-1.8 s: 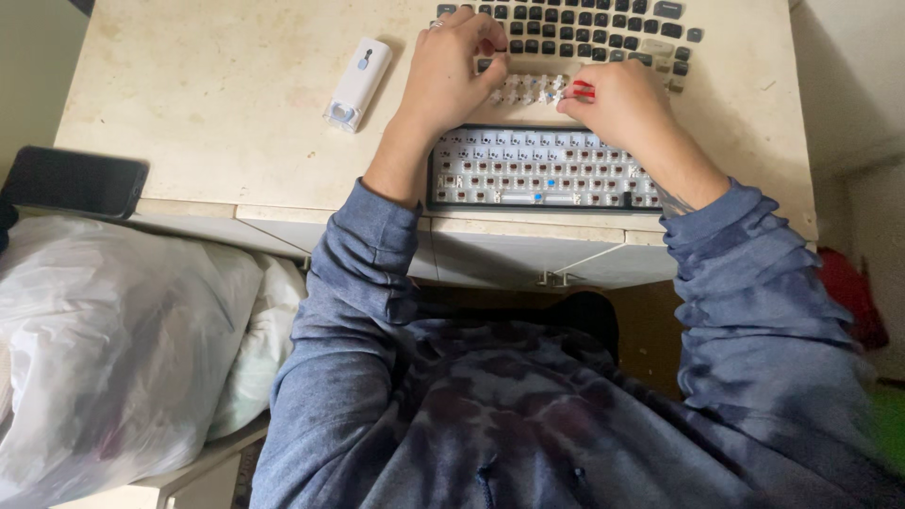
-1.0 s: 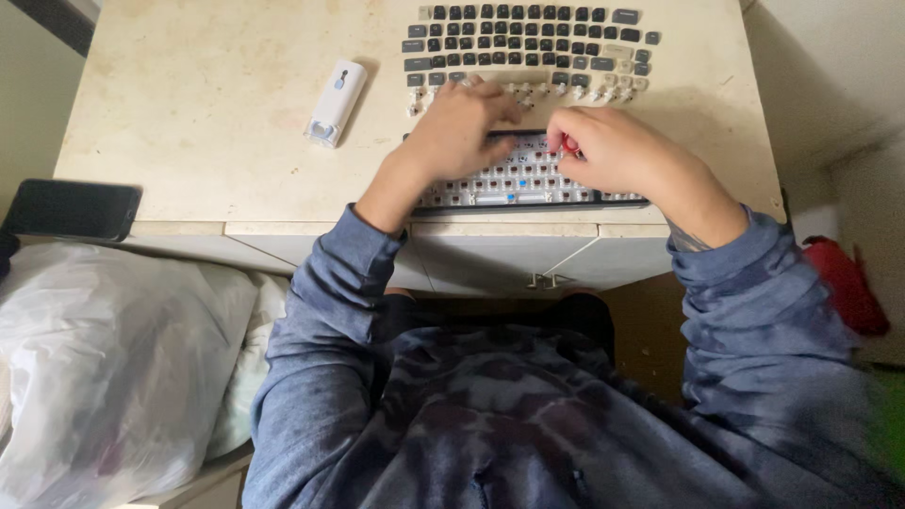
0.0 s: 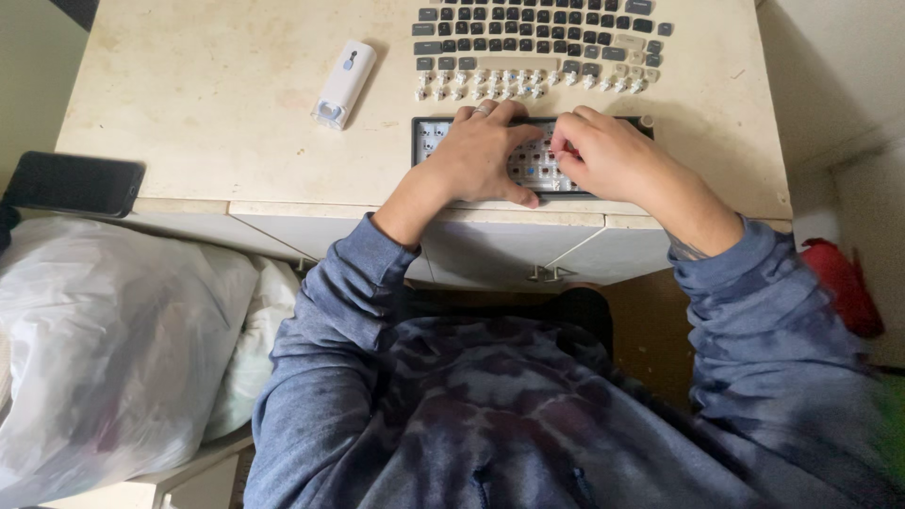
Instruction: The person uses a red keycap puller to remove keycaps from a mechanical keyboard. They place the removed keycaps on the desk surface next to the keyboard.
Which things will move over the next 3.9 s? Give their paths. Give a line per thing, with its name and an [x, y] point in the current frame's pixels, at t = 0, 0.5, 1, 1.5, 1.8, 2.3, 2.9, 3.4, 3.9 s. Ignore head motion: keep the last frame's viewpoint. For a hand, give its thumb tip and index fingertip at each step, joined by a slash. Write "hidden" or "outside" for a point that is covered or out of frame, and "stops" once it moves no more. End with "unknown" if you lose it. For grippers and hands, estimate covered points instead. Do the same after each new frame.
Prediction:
red keycap puller: [563, 153] [548, 133] [555, 133] [559, 136] [559, 137] [561, 134] [587, 102] [575, 110] [589, 111]
white keyboard switch: hidden hidden hidden hidden hidden [545, 147] [553, 110] [547, 112] hidden
left hand: [531, 212]/[538, 135] [529, 211]/[540, 133] [533, 211]/[544, 136] [532, 213]/[546, 138] [532, 214]/[545, 137] [532, 216]/[546, 138] [535, 163]/[531, 103] [537, 129]/[537, 108] [529, 122]/[527, 104]
right hand: [561, 156]/[563, 148] [554, 142]/[551, 118] [557, 150]/[563, 131] [559, 151]/[562, 133] [558, 154]/[563, 132] [558, 151]/[563, 133] [564, 118]/[568, 98] [558, 115]/[554, 99] [576, 113]/[565, 96]

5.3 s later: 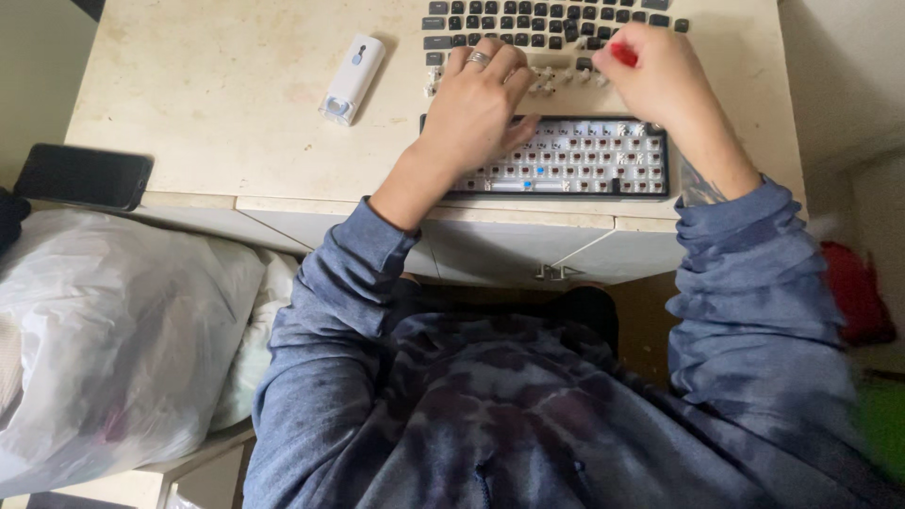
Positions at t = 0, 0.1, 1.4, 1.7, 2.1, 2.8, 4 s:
red keycap puller: [622, 54] [643, 34] [588, 86] [578, 87] [577, 83] [640, 6] [580, 12]
left hand: [531, 120]/[523, 80] [522, 116]/[513, 80] [486, 84]/[480, 72] stops
right hand: [597, 56]/[611, 57] [619, 30]/[623, 38] [575, 103]/[583, 89] [577, 92]/[570, 82] [569, 96]/[577, 84] [627, 5]/[643, 14] [579, 21]/[581, 14]

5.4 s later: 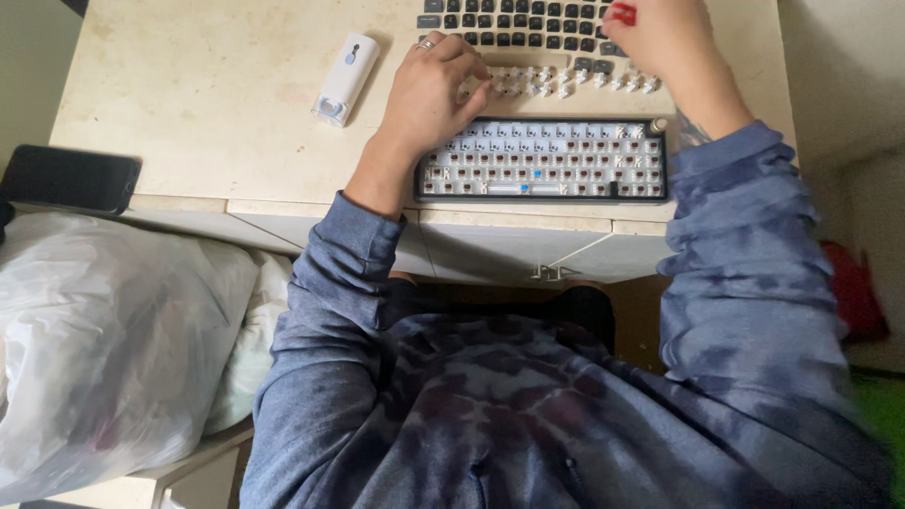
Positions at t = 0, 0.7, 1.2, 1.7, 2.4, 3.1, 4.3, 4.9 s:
red keycap puller: [622, 14] [599, 76] [579, 128] [584, 136] [590, 146] [587, 150] [572, 139] [587, 137]
left hand: [485, 89]/[479, 78] [485, 92]/[480, 80] [534, 174]/[527, 127] [555, 211]/[551, 125] [556, 215]/[566, 139] stops
right hand: [613, 27]/[621, 22] [606, 43]/[624, 28] [585, 135]/[577, 128] [583, 148]/[588, 143] [585, 158]/[591, 143] [591, 153]/[593, 147] stops

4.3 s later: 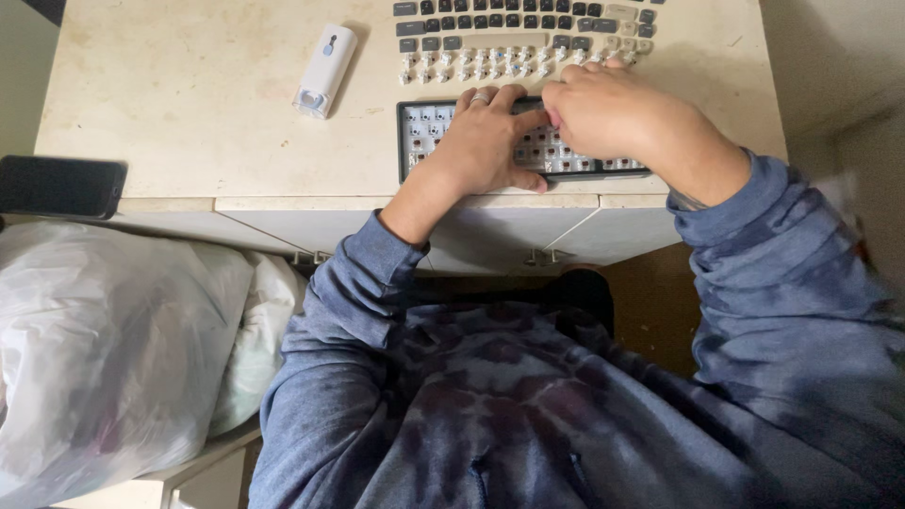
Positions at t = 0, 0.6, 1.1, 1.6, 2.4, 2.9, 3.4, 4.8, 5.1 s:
red keycap puller: [553, 117] [567, 114] [552, 116] [562, 112] [577, 97] [568, 101] [572, 115] stops
white keyboard switch: hidden hidden hidden [553, 126] [549, 108] [546, 96] [566, 60] stops
left hand: [538, 192]/[547, 119] [538, 193]/[547, 115] [539, 192]/[546, 113] [538, 193]/[543, 114] [527, 99]/[528, 80] [538, 106]/[534, 84] [568, 177]/[553, 112] [551, 197]/[534, 105] [550, 192]/[536, 98]
right hand: [568, 129]/[567, 122] [566, 128]/[571, 119] [555, 130]/[553, 105] [561, 125]/[567, 101] [557, 118]/[561, 91] [555, 105]/[556, 87] [576, 63]/[573, 56] [570, 66]/[576, 55] [570, 116]/[564, 102]

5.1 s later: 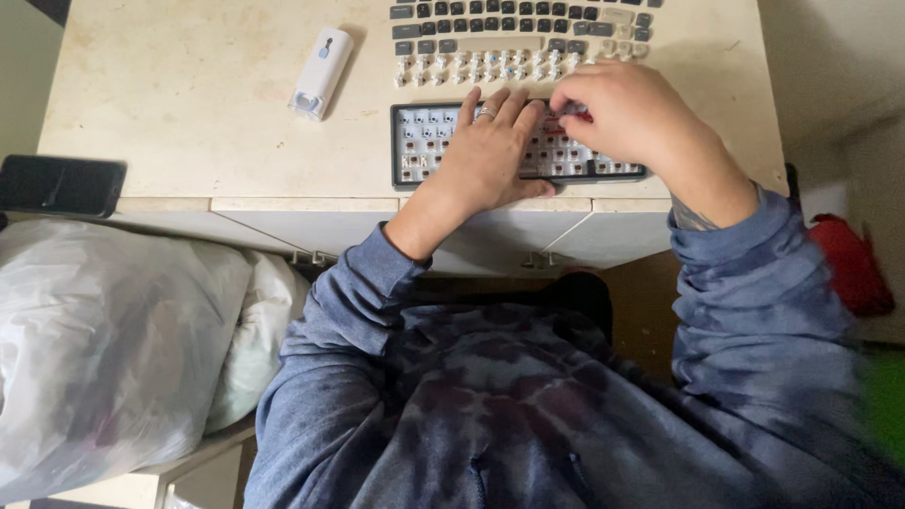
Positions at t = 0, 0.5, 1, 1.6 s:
left hand: [547, 196]/[534, 102] [551, 190]/[540, 103] [548, 142]/[551, 112] [553, 132]/[549, 120]

